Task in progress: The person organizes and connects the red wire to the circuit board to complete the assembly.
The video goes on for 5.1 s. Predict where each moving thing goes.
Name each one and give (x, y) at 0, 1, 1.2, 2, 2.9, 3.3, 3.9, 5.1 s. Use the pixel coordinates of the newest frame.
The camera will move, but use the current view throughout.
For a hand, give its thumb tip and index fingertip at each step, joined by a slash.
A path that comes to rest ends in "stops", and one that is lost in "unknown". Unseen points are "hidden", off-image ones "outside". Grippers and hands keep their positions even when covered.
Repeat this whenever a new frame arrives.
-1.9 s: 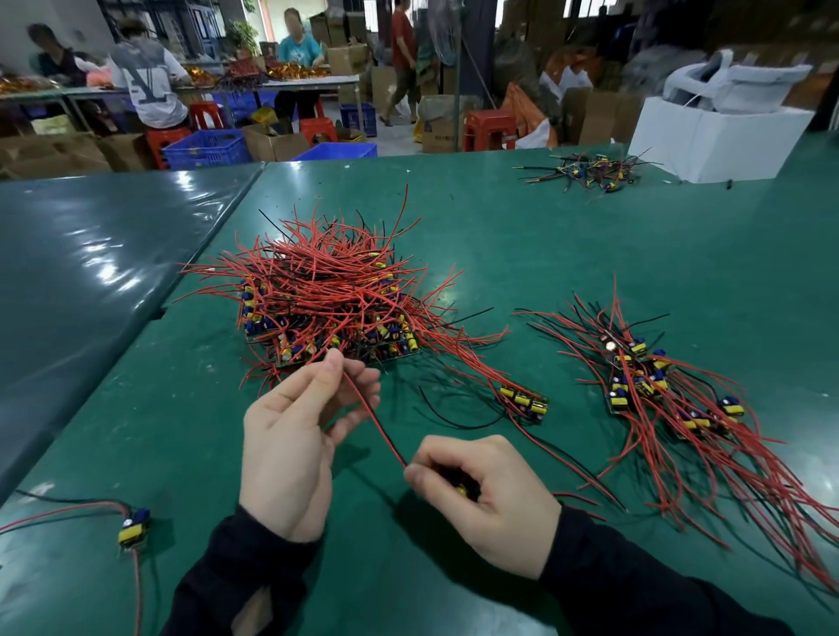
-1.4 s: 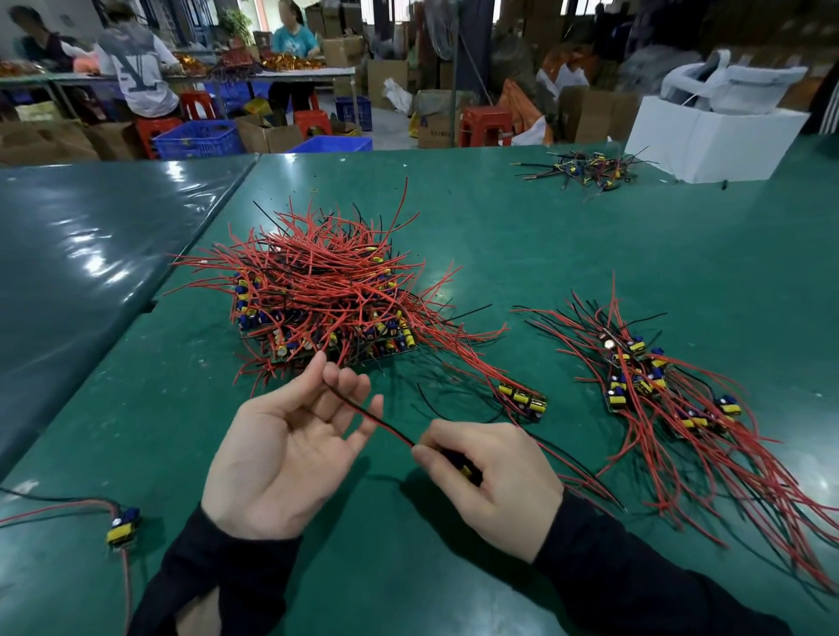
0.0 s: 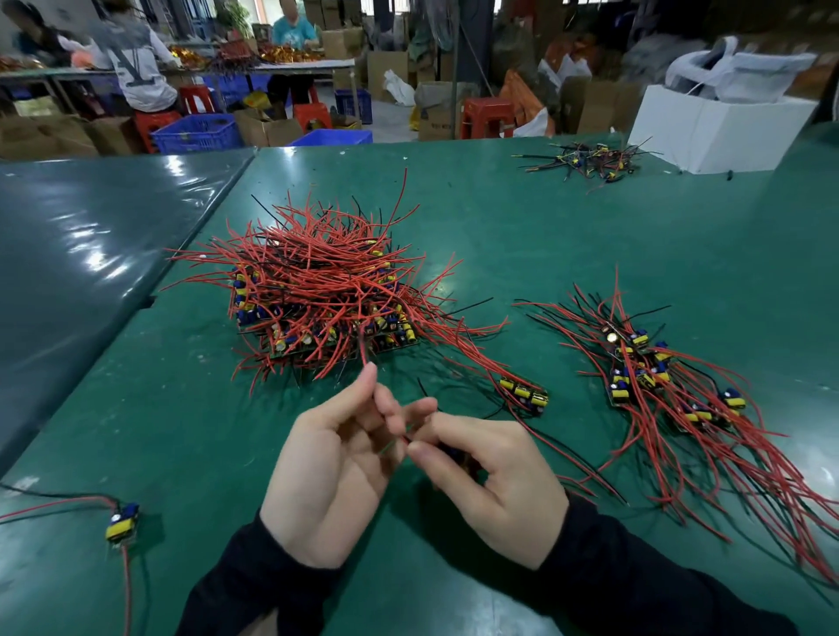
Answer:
small circuit board with red and black wires: (459, 459) (430, 420) (420, 411) (429, 429) (426, 421) (442, 446) (470, 391) (533, 334)
left hand: (376, 367)/(388, 405) (413, 387)/(440, 370) (420, 400)/(434, 397) (431, 400)/(431, 399) (430, 398)/(433, 397) (453, 421)/(415, 393) (447, 440)/(453, 447) (414, 414)/(416, 445)
right hand: (409, 438)/(419, 462) (409, 452)/(418, 449) (412, 442)/(421, 433) (426, 464)/(427, 465) (418, 522)/(418, 502) (434, 462)/(428, 432) (464, 424)/(455, 381) (501, 351)/(528, 316)

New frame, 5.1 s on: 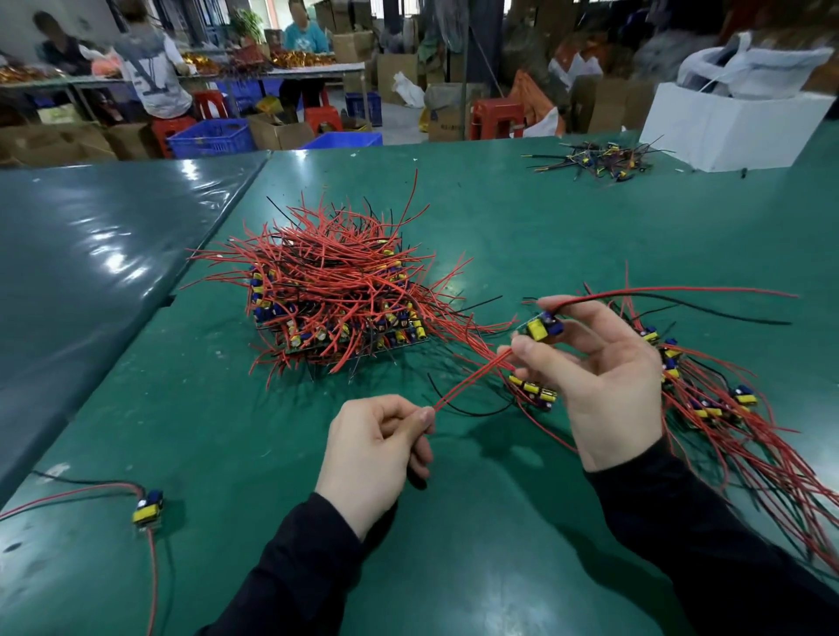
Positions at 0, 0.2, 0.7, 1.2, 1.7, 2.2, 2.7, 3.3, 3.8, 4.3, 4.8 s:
small circuit board with red and black wires: (541, 328) (522, 345) (506, 354) (465, 385) (462, 382) (471, 372) (547, 315) (568, 307) (516, 348) (645, 322) (656, 350)
left hand: (425, 408)/(427, 437) (414, 392)/(406, 440) (433, 425)/(419, 363) (446, 405)/(448, 439) (435, 399)/(444, 424) (416, 403)/(424, 421) (425, 409)/(443, 417) (398, 386)/(407, 394) (505, 488)/(500, 482) (508, 486)/(507, 490) (494, 468)/(490, 477)
right hand: (510, 344)/(536, 310) (492, 367)/(514, 322) (481, 378)/(494, 341) (452, 406)/(460, 378) (455, 401)/(467, 376) (467, 390)/(478, 364) (538, 322)/(554, 303) (550, 314)/(561, 296) (517, 347)/(507, 324) (624, 300)/(613, 314) (627, 332)/(660, 339)

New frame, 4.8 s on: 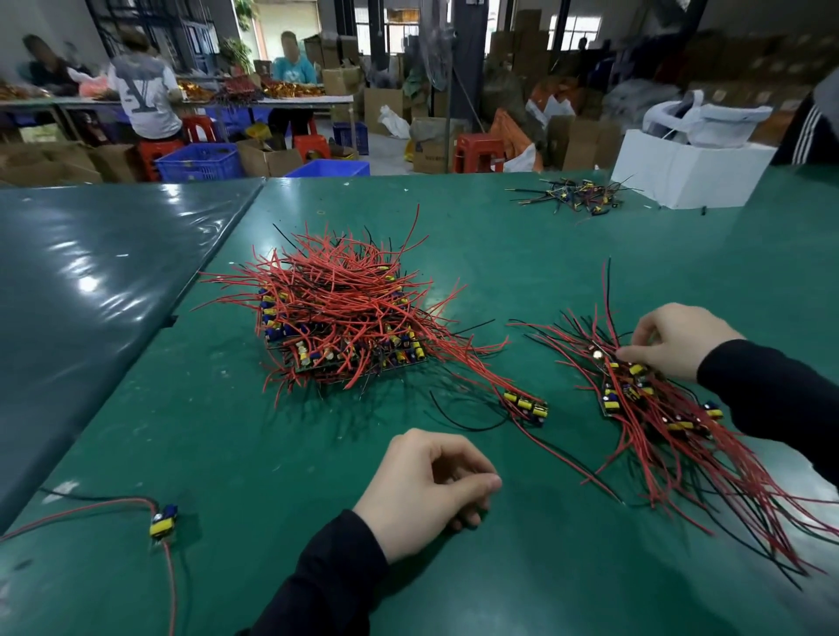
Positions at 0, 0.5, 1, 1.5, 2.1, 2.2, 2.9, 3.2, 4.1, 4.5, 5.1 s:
small circuit board with red and black wires: (510, 401) (510, 401) (474, 394) (484, 450) (508, 387) (504, 370) (442, 421) (454, 421) (451, 429) (423, 406) (409, 368)
joined pair of circuit boards with wires: (532, 410) (530, 408) (498, 404) (504, 454) (526, 390) (523, 377) (463, 419) (477, 423) (482, 442) (529, 394) (539, 407)
left hand: (494, 479)/(492, 487) (458, 427)/(477, 456) (421, 405)/(426, 406) (497, 453)/(479, 438) (516, 452)/(521, 447) (504, 478)/(540, 463) (453, 411)/(452, 414) (449, 407)/(455, 411) (472, 418)/(465, 448) (434, 399)/(440, 423) (430, 378)/(438, 360)
right hand: (608, 354)/(637, 360) (523, 409)/(531, 380) (495, 410)/(500, 410) (490, 470)/(499, 458) (529, 409)/(527, 393) (523, 392)/(512, 386) (460, 422)/(451, 422) (467, 446)/(463, 429) (476, 462)/(469, 450) (509, 389)/(509, 389) (635, 300)/(621, 295)

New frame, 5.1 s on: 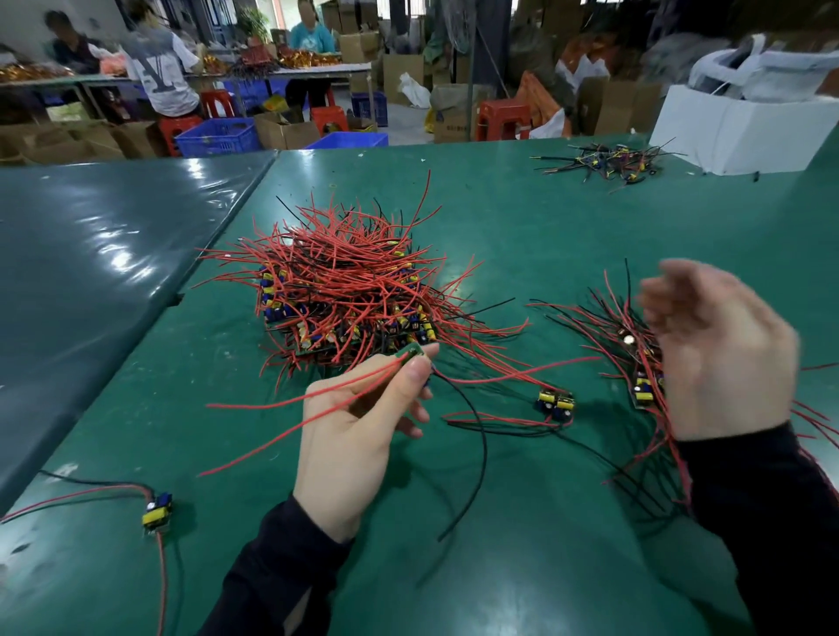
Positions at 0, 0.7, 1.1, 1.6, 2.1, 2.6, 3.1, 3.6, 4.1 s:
small circuit board with red and black wires: (410, 354) (547, 369) (492, 444) (471, 447) (462, 448) (476, 464) (494, 492) (487, 467) (479, 495)
left hand: (433, 367)/(444, 345) (469, 392)/(467, 322) (492, 418)/(487, 410) (470, 426)/(468, 417) (466, 409)/(461, 425) (478, 418)/(471, 427) (473, 454)/(484, 443) (469, 417)/(473, 422) (441, 403)/(447, 400)
right hand: (681, 276)/(664, 271) (535, 348)/(495, 351) (490, 466)/(474, 412) (462, 462)/(438, 440) (452, 480)/(454, 420) (450, 454)/(446, 458) (458, 457)/(456, 492) (459, 444)/(455, 470) (439, 471)/(449, 497)

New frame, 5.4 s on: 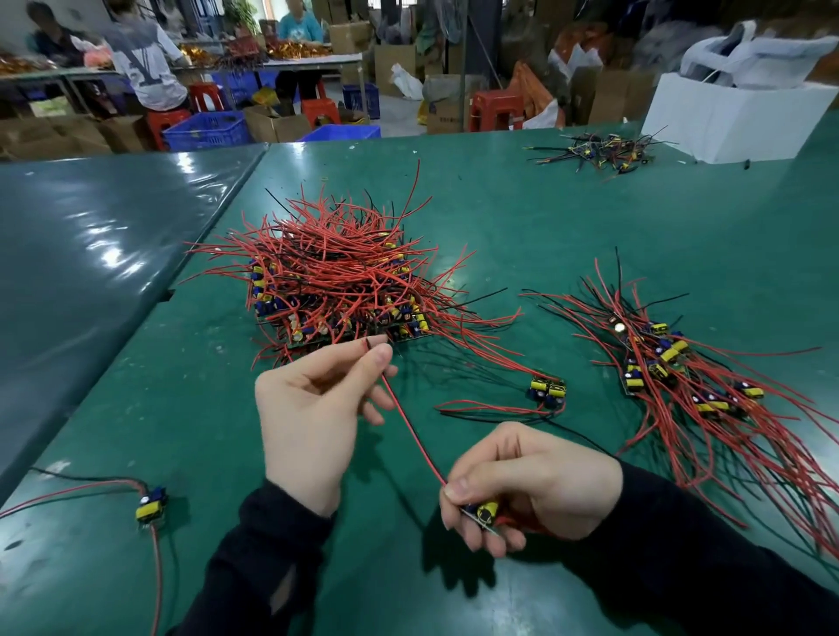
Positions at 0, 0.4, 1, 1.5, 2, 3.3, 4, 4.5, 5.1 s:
small circuit board with red and black wires: (484, 514) (481, 520) (481, 452) (506, 469) (481, 476) (486, 384) (482, 406) (479, 389) (494, 375)
left hand: (387, 352)/(390, 344) (372, 348)/(381, 347) (465, 408)/(467, 399) (477, 420)/(471, 420) (438, 386)/(436, 382) (495, 430)/(496, 436) (466, 422)/(469, 432) (475, 412)/(480, 421) (454, 420)/(457, 436)
right hand: (441, 484)/(443, 520) (439, 492)/(440, 527) (453, 422)/(445, 449) (464, 440)/(476, 478) (449, 449)/(442, 478) (492, 373)/(482, 369) (478, 394)/(472, 393) (484, 401)/(465, 381) (478, 407)/(484, 387)

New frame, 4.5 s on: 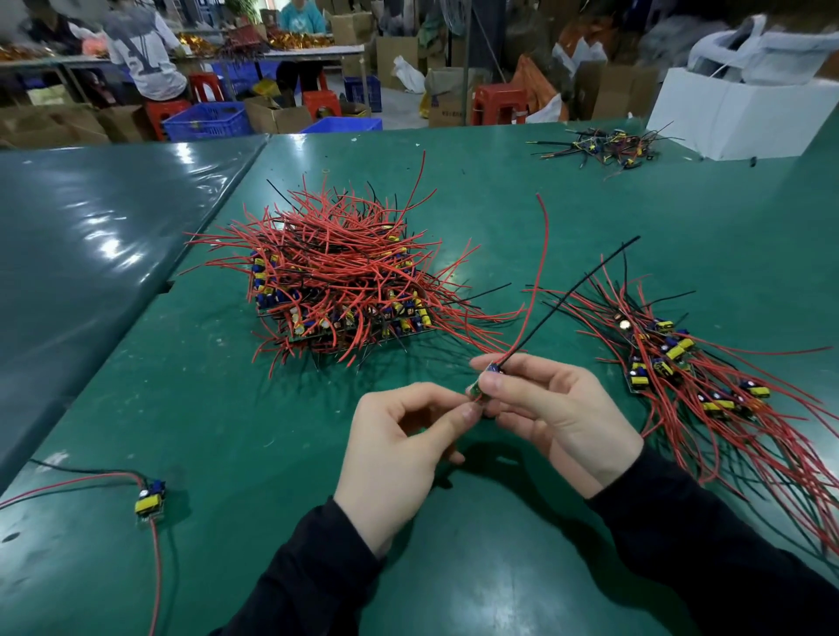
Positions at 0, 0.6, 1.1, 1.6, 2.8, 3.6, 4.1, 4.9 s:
small circuit board with red and black wires: (484, 384) (499, 370) (510, 356) (543, 331) (506, 360) (454, 472) (464, 515) (489, 511)
left hand: (480, 407)/(484, 416) (457, 415)/(461, 431) (456, 423)/(453, 439) (450, 429)/(454, 439) (488, 435)/(496, 457) (456, 419)/(476, 421) (429, 394)/(438, 381) (373, 330)/(370, 373)
right hand: (490, 396)/(470, 376) (483, 402)/(489, 382) (490, 388)/(497, 368) (514, 352)/(528, 340) (493, 393)/(493, 372) (451, 516)/(464, 499) (465, 548)/(465, 532) (493, 548)/(492, 530)

